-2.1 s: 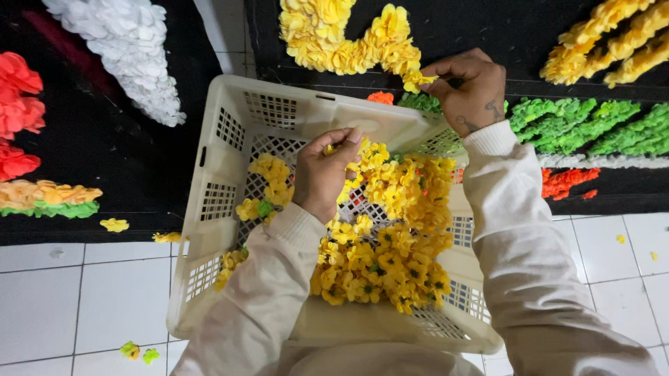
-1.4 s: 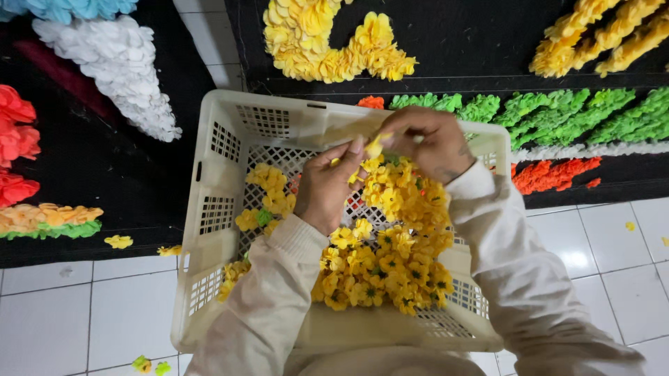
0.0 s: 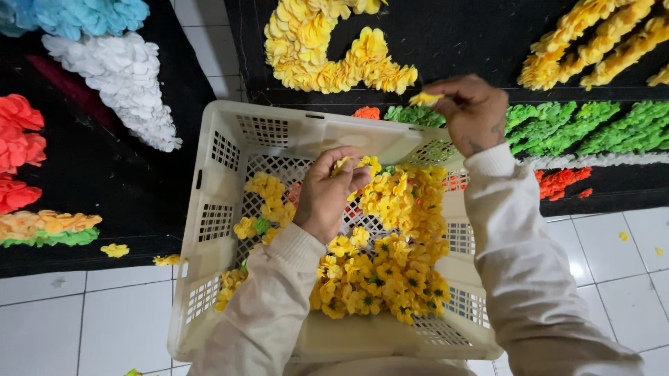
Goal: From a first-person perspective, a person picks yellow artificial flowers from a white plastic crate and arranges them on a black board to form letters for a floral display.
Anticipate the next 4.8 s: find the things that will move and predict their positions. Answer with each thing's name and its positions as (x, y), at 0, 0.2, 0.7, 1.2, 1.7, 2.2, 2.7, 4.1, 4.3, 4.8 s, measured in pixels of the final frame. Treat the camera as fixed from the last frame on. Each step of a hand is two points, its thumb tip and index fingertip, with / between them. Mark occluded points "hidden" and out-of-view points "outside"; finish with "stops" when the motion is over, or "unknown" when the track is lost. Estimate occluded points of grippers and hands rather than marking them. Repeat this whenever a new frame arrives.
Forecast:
yellow artificial flower: (423, 99) (420, 87) (411, 71) (411, 71) (411, 71) (411, 71) hidden hidden hidden hidden
yellow artificial flower: (343, 164) (344, 169) (352, 159) (435, 85) (419, 63) (422, 62) (422, 62) (422, 62) (422, 62) hidden
yellow artificial flower: hidden hidden hidden hidden hidden (384, 171) (409, 163) (386, 170) (422, 106) (430, 50)
yellow artificial flower: hidden hidden hidden hidden hidden (353, 166) (351, 168) hidden (368, 180) (364, 178)
left hand: (354, 166)/(355, 153) (359, 162)/(363, 158) (361, 170)/(353, 151) (351, 253)/(351, 221) (349, 253)/(353, 238) (380, 186)/(377, 161) (375, 168)/(373, 155) (378, 170)/(375, 168) (380, 171)/(381, 165) (387, 173)/(376, 164)
right hand: (423, 102)/(425, 90) (419, 88)/(421, 75) (406, 94)/(414, 98) (437, 84)/(440, 78) (414, 58)/(432, 58) (382, 188)/(384, 173) (408, 176)/(410, 157) (387, 172)/(384, 165) (424, 118)/(424, 112) (431, 63)/(443, 57)

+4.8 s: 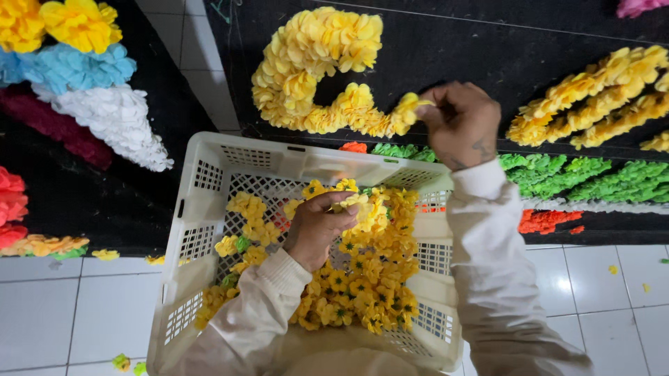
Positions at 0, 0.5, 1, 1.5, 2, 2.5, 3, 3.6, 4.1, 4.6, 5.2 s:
yellow artificial flower: (350, 201) (390, 160) (414, 104) (396, 99) (396, 99) (396, 99) hidden hidden hidden hidden hidden
yellow artificial flower: hidden hidden hidden hidden hidden (429, 125) (414, 89) (417, 90) hidden hidden hidden
yellow artificial flower: hidden hidden hidden hidden hidden hidden hidden (421, 129) (428, 83) (429, 72) hidden
yellow artificial flower: hidden hidden hidden hidden hidden hidden hidden hidden hidden (355, 195) (443, 81)
left hand: (362, 213)/(355, 200) (350, 206)/(349, 193) (367, 278)/(371, 271) (365, 243)/(391, 254) unknown
right hand: (416, 112)/(427, 108) (397, 169)/(396, 163) (418, 110)/(427, 108) (373, 248)/(373, 223) (380, 242)/(383, 203) (426, 131)/(426, 125) (417, 99)/(433, 99) (421, 130)/(422, 129) (426, 87)/(443, 84) (358, 200)/(360, 191) (438, 84)/(446, 76)

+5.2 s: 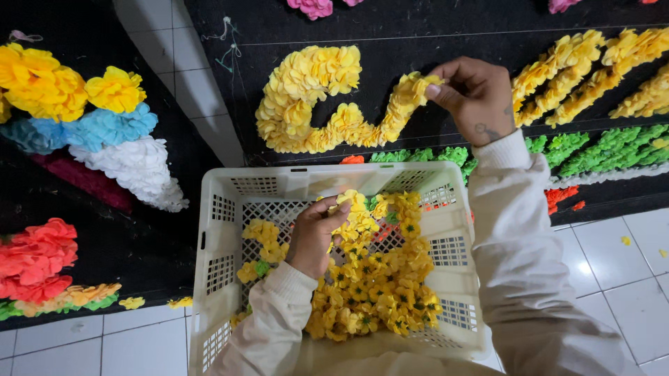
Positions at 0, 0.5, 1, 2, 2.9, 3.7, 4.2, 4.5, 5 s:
yellow artificial flower: hidden (351, 201) (402, 162) (423, 53) hidden hidden hidden hidden hidden
bunch of yellow artificial flowers: hidden hidden hidden hidden hidden (357, 202) (354, 215) (359, 211) (344, 220)
left hand: (350, 211)/(350, 207) (357, 212)/(352, 210) (338, 208)/(336, 196) (352, 213)/(350, 197) (330, 342)/(328, 321) (377, 206)/(368, 190) (369, 229)/(362, 209) (355, 212)/(350, 199) (358, 214)/(353, 203)
right hand: (422, 89)/(428, 82) (384, 168)/(386, 159) (401, 172)/(399, 154) (413, 47)/(437, 59) (401, 322)/(395, 306) (392, 208)/(392, 201) (359, 236)/(360, 215) (365, 233)/(368, 222) (368, 235)/(365, 228)

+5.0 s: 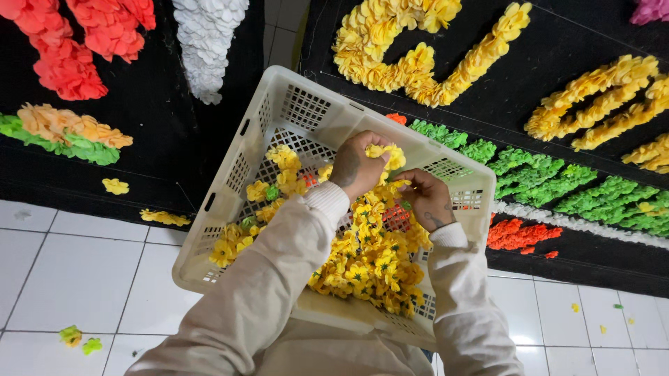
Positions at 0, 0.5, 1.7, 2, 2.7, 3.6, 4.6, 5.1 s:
bunch of yellow artificial flowers: (385, 157) (388, 165) (393, 175) (391, 172) (388, 150) (392, 151) (391, 136) (391, 139)
yellow artificial flower: hidden hidden hidden hidden hidden hidden (510, 74) (529, 26)
left hand: (401, 153)/(398, 143) (405, 180)/(405, 165) (398, 167)/(392, 167) (409, 179)/(405, 171) (406, 157)/(402, 145) (404, 155)/(401, 146) (389, 138)/(386, 137) (389, 142)/(386, 142)
right hand: (393, 187)/(392, 180) (399, 180)/(401, 167) (389, 192)/(391, 175) (393, 187)/(395, 176) (413, 162)/(418, 155) (492, 0)/(514, 17) (502, 85)/(523, 61) (524, 20)/(529, 29)

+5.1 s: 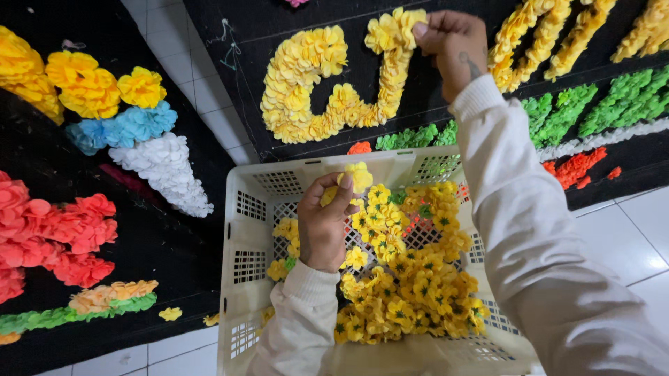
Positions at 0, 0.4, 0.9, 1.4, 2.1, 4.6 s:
white plastic crate: (366, 266) (366, 266) (366, 266) (366, 266) (366, 266) (583, 180)
bunch of yellow artificial flowers: (350, 181) (348, 175) (333, 190) (350, 184) (352, 183) hidden
yellow artificial flower: (359, 176) (355, 171) (382, 84) (378, 51) (379, 52) hidden
yellow artificial flower: hidden hidden hidden (350, 184) (419, 60) hidden
left hand: (348, 186)/(349, 183) (347, 184)/(346, 177) (337, 183)/(341, 182) (349, 188)/(345, 177) (355, 189)/(347, 180) (492, 183)/(474, 155)
right hand: (404, 24)/(411, 30) (399, 71)/(405, 83) (385, 81)/(378, 73) (374, 41)/(398, 48) (411, 64)/(412, 55) outside

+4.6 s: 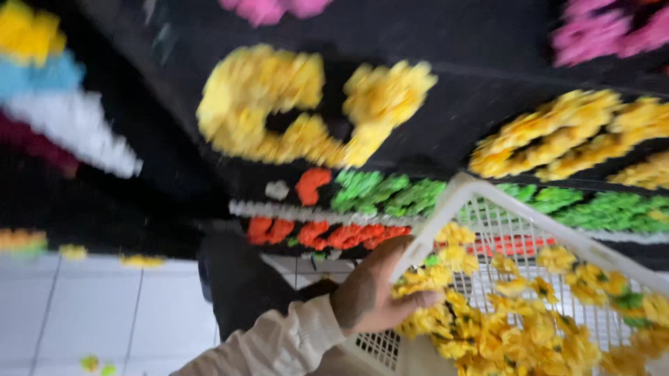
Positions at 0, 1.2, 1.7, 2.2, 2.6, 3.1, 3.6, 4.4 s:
white plastic crate: (523, 298) (353, 287) stops
cluster of yellow artificial flowers: (528, 127) (528, 127) (469, 209) (351, 219) (356, 221) (356, 248) (348, 235) (369, 228)
small clump of yellow artificial flowers: hidden (553, 188) (557, 169) (531, 170) (420, 233) (374, 247) (376, 250) (419, 193)
left hand: (428, 286)/(426, 244) (516, 191)/(505, 140) (461, 211)/(460, 201) (350, 232)/(358, 219) (358, 235)/(351, 224) (367, 244)/(366, 240) (363, 238)/(359, 238) (382, 238)/(378, 229)
right hand: (652, 309)/(637, 276) (424, 247)/(418, 226) (527, 163)/(562, 123) (471, 214)/(490, 184) (418, 243)/(418, 222) (378, 258)/(376, 241) (378, 254)/(378, 246) (425, 186)/(418, 187)

